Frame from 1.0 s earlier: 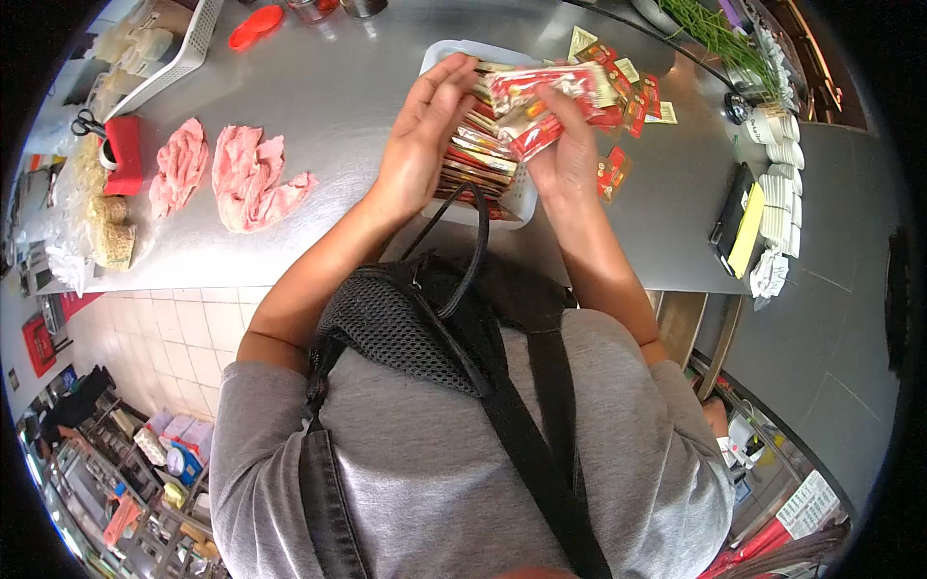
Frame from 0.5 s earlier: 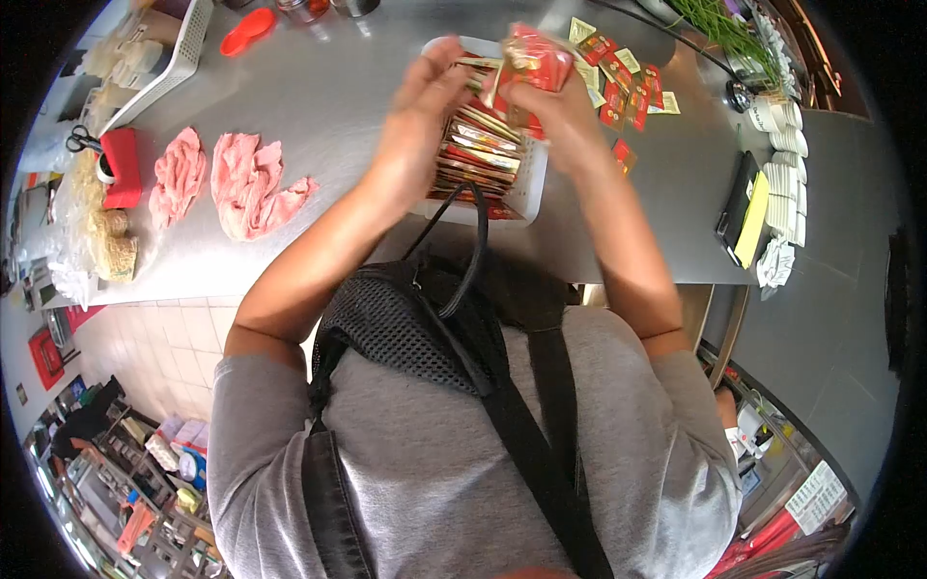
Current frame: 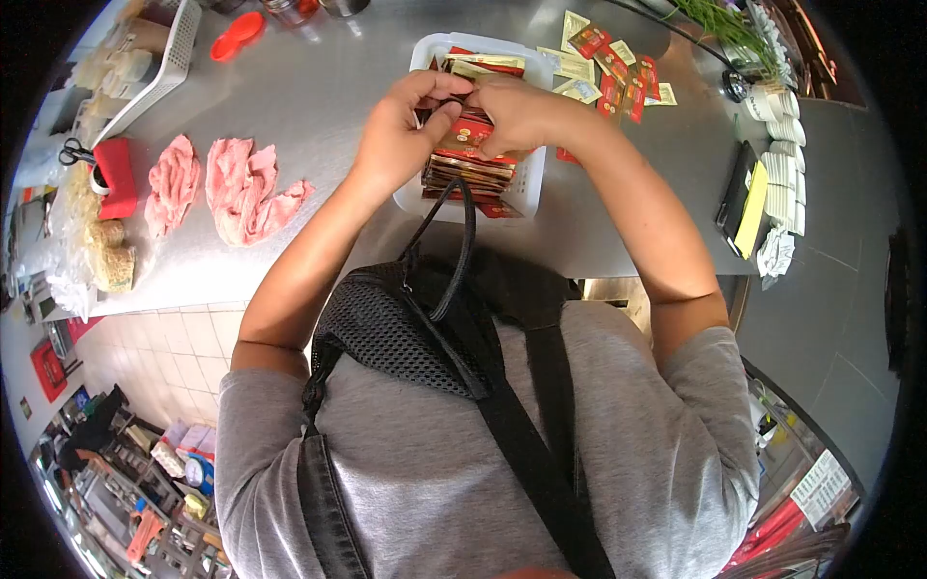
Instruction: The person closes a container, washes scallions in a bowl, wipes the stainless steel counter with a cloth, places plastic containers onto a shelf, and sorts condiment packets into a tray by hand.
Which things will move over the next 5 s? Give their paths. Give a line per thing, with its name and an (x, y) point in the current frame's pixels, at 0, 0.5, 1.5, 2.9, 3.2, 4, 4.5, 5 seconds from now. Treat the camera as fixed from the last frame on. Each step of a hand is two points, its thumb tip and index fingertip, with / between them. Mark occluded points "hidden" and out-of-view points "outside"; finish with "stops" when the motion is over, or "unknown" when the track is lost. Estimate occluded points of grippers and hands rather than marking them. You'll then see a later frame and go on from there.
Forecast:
bunch of red and white condiment packets: (466, 127) (486, 126) stops
bunch of red and gold condiment packets: (614, 75) (614, 75) (614, 75) (627, 71) (705, 80) (662, 104) (638, 109) (656, 117)
red condiment packet: (566, 153) (566, 153) (589, 149) (640, 57) hidden hidden hidden hidden
left hand: (457, 108)/(466, 84) (460, 122)/(475, 82) (560, 91)/(571, 84) (605, 47)/(577, 28) (624, 35)/(610, 12) (617, 75)/(581, 59) (614, 103)/(597, 90) (649, 99)/(632, 93)
right hand: (485, 150)/(472, 113) (524, 124)/(512, 85) (593, 158)/(613, 142) (646, 80)/(646, 62) (694, 85)/(685, 74) (654, 117)/(649, 89) (641, 118)/(644, 93) (649, 118)/(646, 105)

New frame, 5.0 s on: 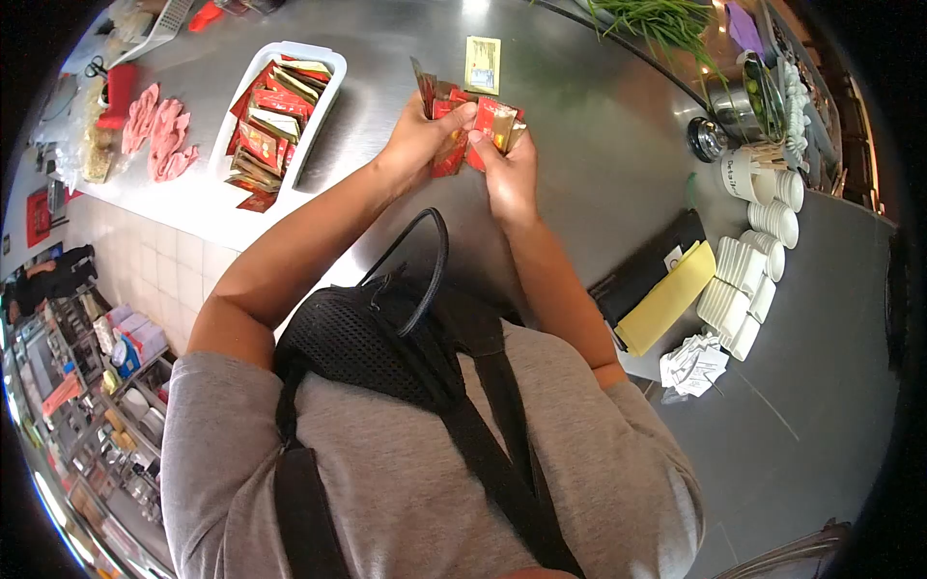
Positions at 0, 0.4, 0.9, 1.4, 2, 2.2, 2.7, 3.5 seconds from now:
bunch of red and gold condiment packets: (471, 127) (460, 130) (481, 133) (520, 106) (525, 123) (528, 112) (472, 140) (176, 188)
pale yellow condiment packet: (482, 65) (482, 65) (482, 65) (482, 65) (482, 65) (485, 66) (479, 95) hidden
left hand: (474, 106)/(466, 99) (459, 102)/(466, 92) (492, 100)/(495, 86) (521, 107)/(530, 91) (518, 110)/(536, 98) (482, 61)/(476, 35) (478, 88)/(483, 96) (188, 155)/(213, 139)
right hand: (471, 131)/(480, 115) (485, 137)/(480, 110) (545, 142)/(521, 123) (484, 137)/(514, 99) (493, 133)/(534, 111) (502, 123)/(528, 103) (474, 143)/(481, 128) (225, 193)/(221, 138)

